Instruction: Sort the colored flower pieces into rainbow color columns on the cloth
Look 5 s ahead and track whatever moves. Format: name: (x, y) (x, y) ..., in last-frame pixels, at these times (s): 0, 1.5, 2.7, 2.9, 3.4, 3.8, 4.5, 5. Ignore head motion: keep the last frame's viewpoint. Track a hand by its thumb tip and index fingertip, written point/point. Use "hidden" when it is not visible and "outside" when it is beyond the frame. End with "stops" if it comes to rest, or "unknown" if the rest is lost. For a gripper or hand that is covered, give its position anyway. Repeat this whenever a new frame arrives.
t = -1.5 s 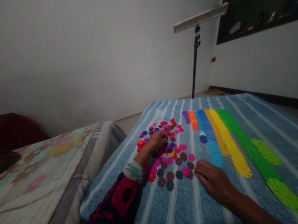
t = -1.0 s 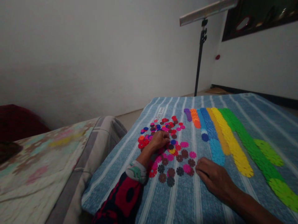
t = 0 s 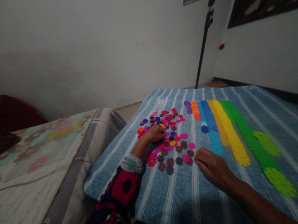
dark blue flower piece: hidden hidden (179, 128) (196, 128) (205, 128) (204, 131) stops
left hand: (165, 138)/(163, 140) (162, 131)/(162, 131) (178, 129)/(176, 127) (193, 130)/(193, 129) (199, 129)/(203, 127) (180, 131)/(181, 132) (155, 129)/(155, 129) (146, 129)/(147, 130)
right hand: (197, 160)/(197, 166) (196, 160)/(195, 166) (195, 157)/(194, 163) (195, 157)/(194, 163) (194, 157)/(192, 161) (196, 158)/(194, 163) (196, 159)/(196, 166) (196, 160)/(196, 167)

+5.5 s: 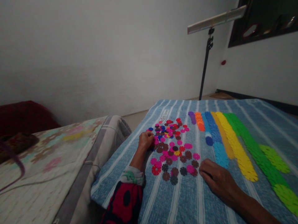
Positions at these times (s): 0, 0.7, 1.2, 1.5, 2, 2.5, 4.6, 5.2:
left hand: (152, 137)/(154, 138) (151, 136)/(152, 136) (147, 134)/(147, 133) (151, 135)/(152, 134) (155, 143)/(157, 143) (152, 143)/(156, 142) (143, 142)/(141, 143) (146, 143)/(145, 140)

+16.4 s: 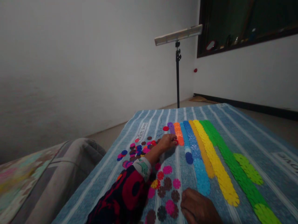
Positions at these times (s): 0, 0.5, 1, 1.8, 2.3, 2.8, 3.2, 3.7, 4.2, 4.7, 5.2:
red flower piece: (176, 141) (182, 143) stops
left hand: (175, 143)/(176, 143) (179, 144)/(182, 146) (176, 143)/(178, 140) (148, 149)/(151, 149) (155, 147)/(155, 145) (153, 149)/(155, 146) (154, 147)/(155, 143) (153, 148)/(154, 147) (156, 146)/(156, 145) (162, 143)/(166, 143) (161, 145)/(165, 145)

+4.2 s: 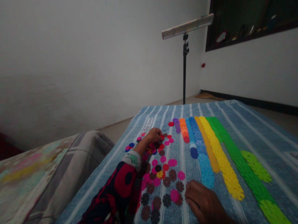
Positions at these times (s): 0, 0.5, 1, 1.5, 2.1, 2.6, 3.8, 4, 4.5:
red flower piece: (169, 137) (170, 136) (170, 136) (171, 135) (186, 139) (186, 140) stops
left hand: (161, 140)/(161, 138) (167, 137)/(170, 138) (166, 139)/(170, 139) (170, 137)/(172, 137) (184, 141)/(187, 141) (183, 140)/(186, 138) (163, 136)/(166, 135) (162, 137)/(167, 136) (165, 136)/(162, 135)

